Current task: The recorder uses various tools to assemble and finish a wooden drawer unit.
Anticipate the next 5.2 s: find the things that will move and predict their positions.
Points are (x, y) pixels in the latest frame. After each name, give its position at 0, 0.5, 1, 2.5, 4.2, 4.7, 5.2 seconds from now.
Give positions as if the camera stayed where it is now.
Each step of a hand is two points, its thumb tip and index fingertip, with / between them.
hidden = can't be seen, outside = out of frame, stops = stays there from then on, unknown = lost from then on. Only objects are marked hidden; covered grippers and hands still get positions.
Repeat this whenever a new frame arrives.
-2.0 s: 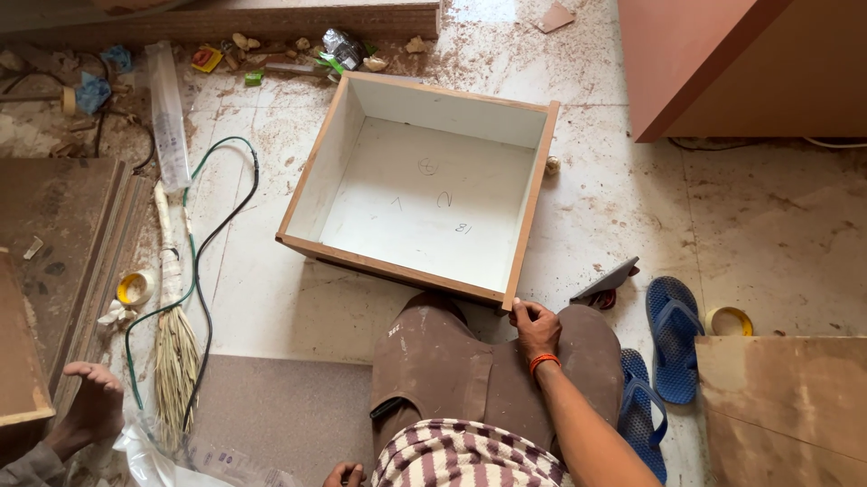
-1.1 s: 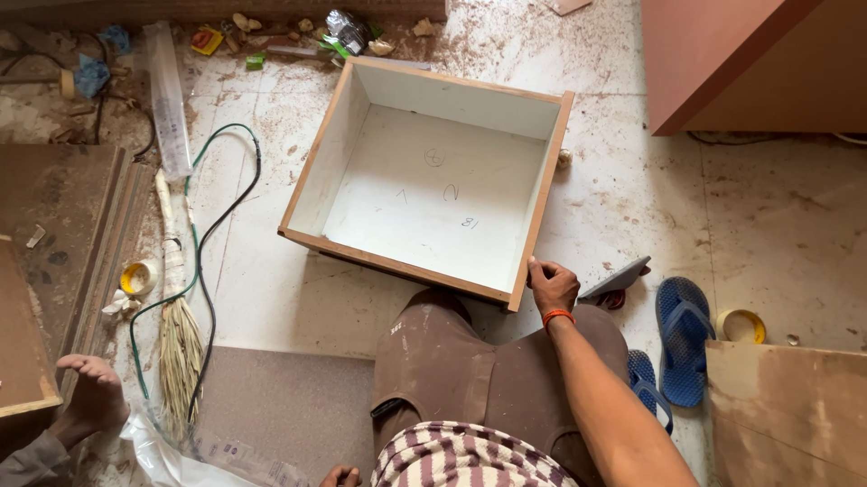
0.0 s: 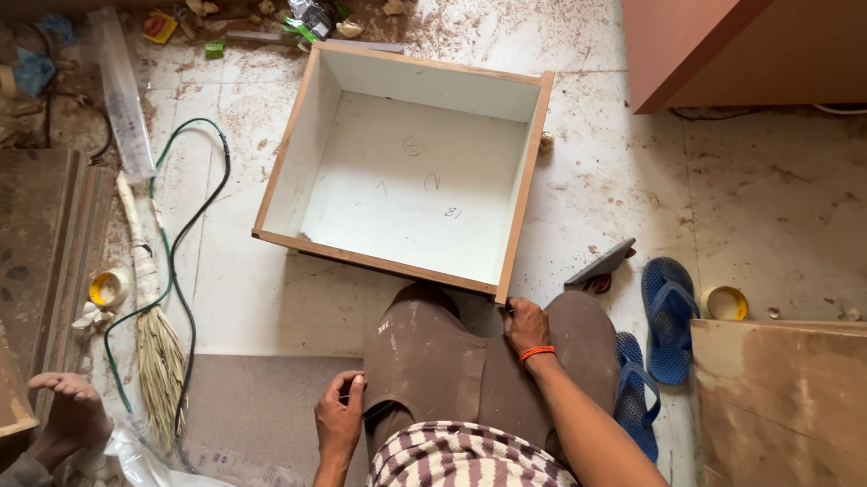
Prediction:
wooden drawer with white interior: (406, 170) (406, 170) (402, 162) (316, 170) (387, 119) (373, 178) (362, 170)
left hand: (360, 377)/(363, 375) (470, 313)/(465, 277) (486, 282)/(480, 281) (527, 118)/(515, 105) outside/(478, 8) (481, 45)/(458, 72) (464, 59)/(444, 87)
right hand: (509, 309)/(508, 306) (518, 311)/(509, 304) (532, 280)/(525, 282) (519, 256)/(490, 257) unknown

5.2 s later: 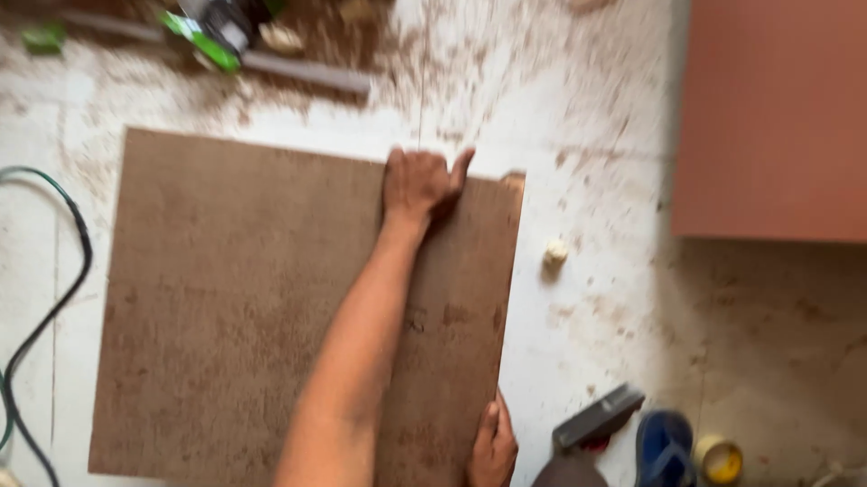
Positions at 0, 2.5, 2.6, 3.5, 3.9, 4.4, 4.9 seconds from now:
wooden drawer with white interior: (305, 325) (290, 424) (290, 424) (334, 351) stops
flat chisel blade with yellow grip: hidden hidden outside (506, 461) (506, 454) (506, 443) (506, 460)
left hand: (469, 155)/(433, 177) outside/(417, 469) (426, 444)/(399, 420) (440, 400)/(402, 375) (451, 402)/(419, 368) stops

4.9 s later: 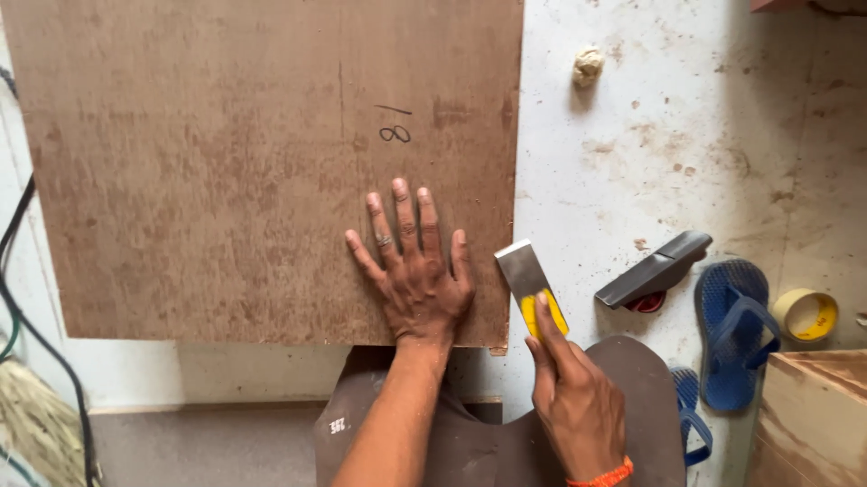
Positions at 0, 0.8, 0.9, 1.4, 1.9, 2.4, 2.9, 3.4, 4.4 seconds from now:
wooden drawer with white interior: (278, 135) (280, 140) (278, 134) (292, 133) (299, 137) (291, 133) (285, 129) (295, 137) (293, 135)
flat chisel blade with yellow grip: (532, 291) (533, 285) (532, 290) (535, 282) (539, 285) (532, 279) (527, 259) (534, 280) (528, 269)
right hand: (530, 342)/(540, 290) (535, 338)/(542, 287) (536, 344)/(543, 291) (540, 337)/(545, 284) (540, 334)/(542, 283) (538, 336)/(542, 284) (536, 325)/(540, 271) stops

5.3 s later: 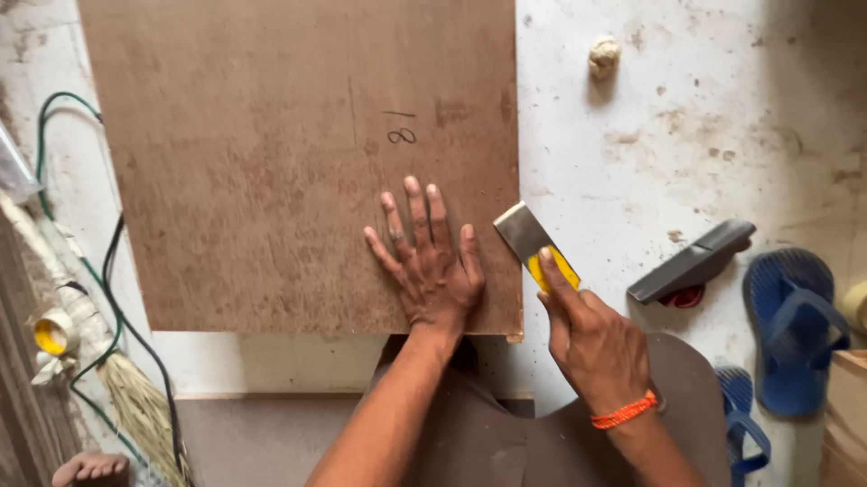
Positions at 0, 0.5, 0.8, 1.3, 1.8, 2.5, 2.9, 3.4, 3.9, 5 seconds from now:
flat chisel blade with yellow grip: (538, 249) (545, 260) (544, 257) (536, 241) (541, 239) (534, 225) (542, 254) (539, 297) (538, 283) (527, 279)
right hand: (546, 310)/(547, 257) (551, 310)/(553, 257) (551, 309)/(550, 254) (544, 298)/(545, 242) (549, 298)/(549, 241) (544, 279)/(547, 222) (549, 312)/(553, 258) (541, 351)/(548, 301) (536, 337)/(547, 286) (526, 327)/(537, 278)

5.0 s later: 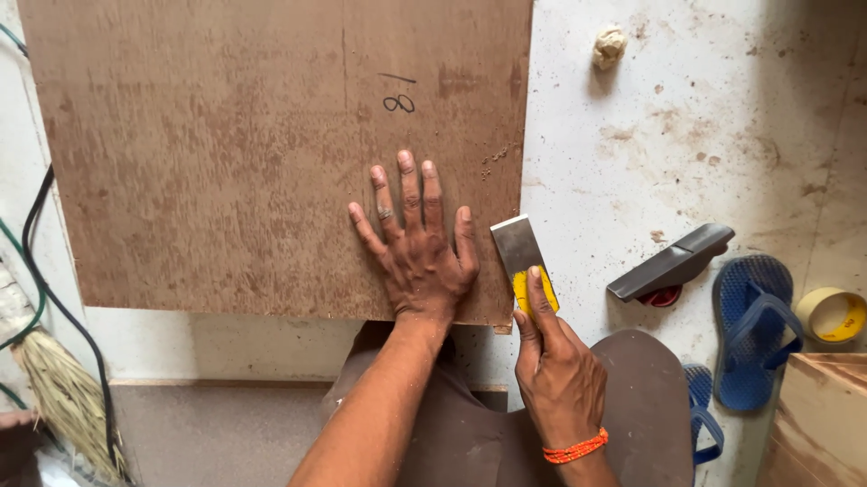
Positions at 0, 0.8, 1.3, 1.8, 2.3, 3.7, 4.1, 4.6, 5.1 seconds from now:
flat chisel blade with yellow grip: (524, 265) (522, 267) (524, 259) (521, 259) (524, 252) (523, 254) (524, 220) (526, 239) (524, 243)
right hand: (519, 315)/(535, 265) (517, 316)/(535, 266) (518, 314)/(536, 263) (515, 313)/(534, 261) (517, 305)/(536, 253) (515, 306)/(534, 254) (519, 290)/(537, 235) stops

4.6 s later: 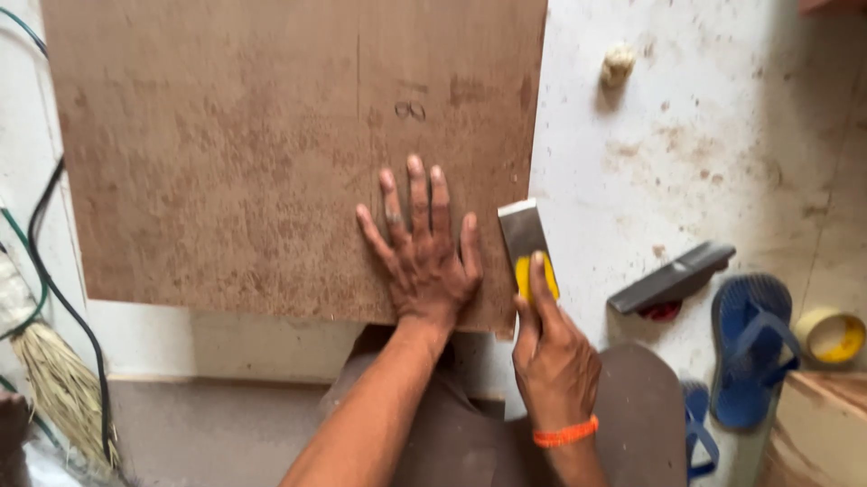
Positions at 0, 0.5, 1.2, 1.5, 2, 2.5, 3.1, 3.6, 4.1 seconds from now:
wooden drawer with white interior: (297, 111) (289, 110) (289, 109) (286, 113) (288, 114) (294, 110) (293, 111) (296, 114) (316, 115)
flat chisel blade with yellow grip: (528, 252) (527, 255) (529, 223) (527, 231) (531, 217) (582, 293) (534, 346) (528, 346) (526, 343)
left hand: (469, 219)/(433, 171) (468, 221)/(432, 172) (467, 219)/(430, 169) (467, 222)/(432, 173) (466, 225)/(431, 175) (468, 221)/(433, 171) (469, 216)/(434, 170) (466, 214)/(433, 168) (448, 214)/(431, 163)
right hand: (516, 309)/(538, 257) (518, 304)/(538, 254) (521, 281)/(542, 230) (518, 286)/(540, 233) (525, 275)/(545, 226) (561, 338)/(588, 299) (527, 397)/(542, 350) stops

